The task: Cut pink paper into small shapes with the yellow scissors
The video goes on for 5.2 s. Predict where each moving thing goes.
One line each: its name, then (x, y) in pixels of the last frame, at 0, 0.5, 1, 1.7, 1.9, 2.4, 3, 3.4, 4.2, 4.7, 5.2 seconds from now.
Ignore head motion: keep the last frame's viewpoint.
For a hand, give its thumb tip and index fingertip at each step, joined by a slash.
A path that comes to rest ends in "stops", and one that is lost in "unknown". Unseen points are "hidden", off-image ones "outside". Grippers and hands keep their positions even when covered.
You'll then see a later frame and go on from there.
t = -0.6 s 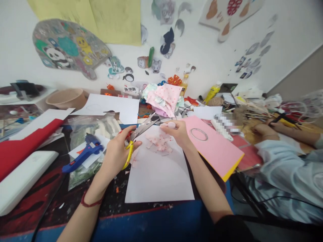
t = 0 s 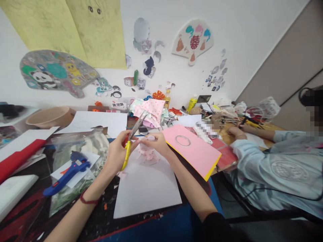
yellow-handled scissors: (131, 135) (145, 129) (141, 128) (143, 130) (144, 131) (142, 129) stops
small pale pink paper piece: (150, 138) (154, 133) (154, 134) (154, 135) (154, 135) (152, 133) (152, 132) (152, 131) (153, 135) (153, 134) (155, 132)
left hand: (139, 140)/(134, 133) (147, 133)/(145, 128) (145, 132)/(144, 127) (147, 134)/(146, 129) (146, 136)/(147, 130) (144, 133)/(144, 128) (144, 132)/(144, 127) (143, 132)/(143, 127) (144, 135)/(144, 130) stops
right hand: (141, 140)/(144, 141) (145, 135)/(146, 136) (146, 137)/(150, 139) (146, 137)/(148, 140) (145, 138)/(148, 140) (146, 136)/(149, 139) (148, 135)/(149, 135) (148, 135)/(148, 126) (145, 139)/(143, 137) (146, 137)/(151, 142) (149, 133)/(153, 139)

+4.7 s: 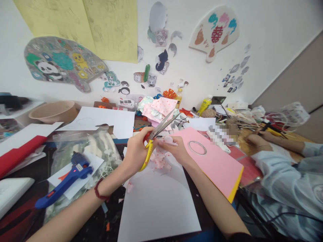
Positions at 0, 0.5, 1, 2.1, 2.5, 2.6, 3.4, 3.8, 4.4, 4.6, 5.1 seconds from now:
yellow-handled scissors: (153, 134) (153, 134) (153, 134) (151, 138) (154, 138) (154, 138) (156, 142) stops
small pale pink paper piece: (167, 140) (169, 138) (176, 136) (168, 139) (177, 137) (179, 136) stops
left hand: (156, 140)/(156, 133) (157, 138)/(155, 135) (156, 139)/(154, 133) (160, 143)/(158, 135) (162, 143)/(158, 135) (162, 142)/(157, 134) (163, 145)/(160, 138) (164, 145)/(161, 138) (163, 145)/(161, 140) stops
right hand: (158, 143)/(163, 149) (162, 139)/(166, 145) (173, 130)/(173, 132) (160, 141)/(160, 140) (171, 133)/(173, 136) (172, 133)/(174, 137) (169, 135)/(170, 132) (169, 135)/(170, 132) (169, 135)/(171, 133) stops

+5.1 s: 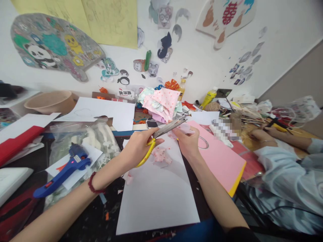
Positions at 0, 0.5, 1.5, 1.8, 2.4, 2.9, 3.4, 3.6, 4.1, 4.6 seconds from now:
yellow-handled scissors: (156, 134) (155, 134) (143, 123) (150, 129) (150, 129) (149, 131) (146, 130) (149, 132) (149, 130) (144, 127)
small pale pink paper piece: (182, 128) (182, 128) (176, 129) (170, 132) (169, 133) (168, 133) (169, 131) (170, 132) (168, 134) (167, 134)
left hand: (162, 139)/(162, 133) (161, 138)/(159, 134) (151, 126)/(149, 120) (161, 136)/(159, 127) (161, 137)/(159, 128) (159, 139)/(159, 128) (159, 136)/(158, 127) (161, 138)/(159, 128) (162, 136)/(159, 126) (157, 133)/(156, 124)
right hand: (171, 128)/(173, 127) (173, 128)/(173, 125) (170, 127)/(173, 132) (162, 134)/(165, 137) (160, 136)/(161, 139) (161, 134)/(160, 138) (161, 135)/(160, 131) (161, 135)/(163, 135) (160, 137)/(162, 139) (159, 137)/(162, 140)

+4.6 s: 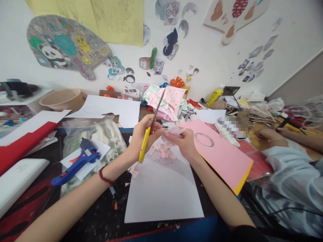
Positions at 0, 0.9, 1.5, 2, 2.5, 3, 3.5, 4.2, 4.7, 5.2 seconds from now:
yellow-handled scissors: (150, 124) (154, 127) (157, 126) (163, 133) stops
small pale pink paper piece: (173, 130) (173, 131) (189, 127) (192, 128) (193, 129) (193, 128) (194, 128) stops
left hand: (163, 129)/(162, 121) (166, 133)/(164, 123) (164, 129)/(162, 123) (170, 135)/(168, 129) (172, 137)/(170, 130) (171, 137)/(170, 130) (170, 137)/(169, 133) (171, 137)/(168, 136) (169, 137)/(166, 137) (168, 138)/(161, 141)
right hand: (165, 134)/(168, 137) (164, 135)/(165, 135) (180, 125)/(182, 129) (182, 125)/(180, 124) (182, 125)/(182, 125) (182, 125)/(181, 129) (183, 124)/(182, 127) (183, 126)/(186, 124) (184, 126)/(186, 126) (185, 128)/(186, 128)

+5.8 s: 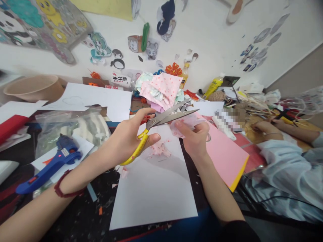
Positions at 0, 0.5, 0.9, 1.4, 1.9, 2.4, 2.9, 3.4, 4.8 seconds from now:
yellow-handled scissors: (151, 124) (157, 129) (157, 128) (157, 129) (157, 129) (148, 117) (146, 117) (145, 118) (150, 123)
small pale pink paper piece: (186, 124) (194, 123) (194, 124) (195, 124) (195, 124) (175, 125) (169, 128) (168, 129) (172, 128)
left hand: (160, 133)/(155, 114) (163, 135)/(158, 124) (162, 135)/(158, 123) (163, 137)/(160, 126) (164, 137)/(159, 125) (162, 129)/(156, 112) (157, 128)/(154, 116) (155, 127)/(154, 115) (158, 133)/(157, 120)
right hand: (175, 122)/(175, 122) (173, 127)/(176, 122) (175, 126)/(177, 119) (178, 126)/(178, 124) (175, 126)/(179, 122) (163, 127)/(165, 131) (158, 131)/(162, 136) (159, 130)/(162, 135) (160, 129)/(163, 131)

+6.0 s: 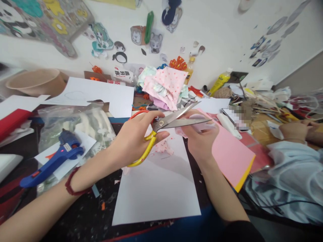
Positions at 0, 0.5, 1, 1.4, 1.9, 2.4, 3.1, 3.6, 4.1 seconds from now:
yellow-handled scissors: (160, 124) (162, 125) (162, 126) (162, 126) (162, 127) (149, 114) (152, 118) (155, 119) (159, 123)
small pale pink paper piece: (198, 124) (198, 124) (199, 125) (199, 125) (201, 124) (189, 121) (176, 124) (185, 123) (197, 121)
left hand: (168, 132)/(164, 119) (169, 132)/(164, 121) (170, 133)/(165, 122) (170, 133)/(164, 123) (168, 136)/(163, 124) (162, 120)/(160, 115) (165, 129)/(161, 115) (170, 133)/(162, 115) (166, 135)/(155, 113)
right hand: (180, 120)/(182, 121) (178, 123)/(181, 122) (178, 124)/(182, 121) (178, 124)/(184, 122) (180, 125)/(182, 121) (177, 119)/(177, 120) (165, 127)/(165, 127) (171, 123)/(173, 125) (180, 120)/(184, 120)

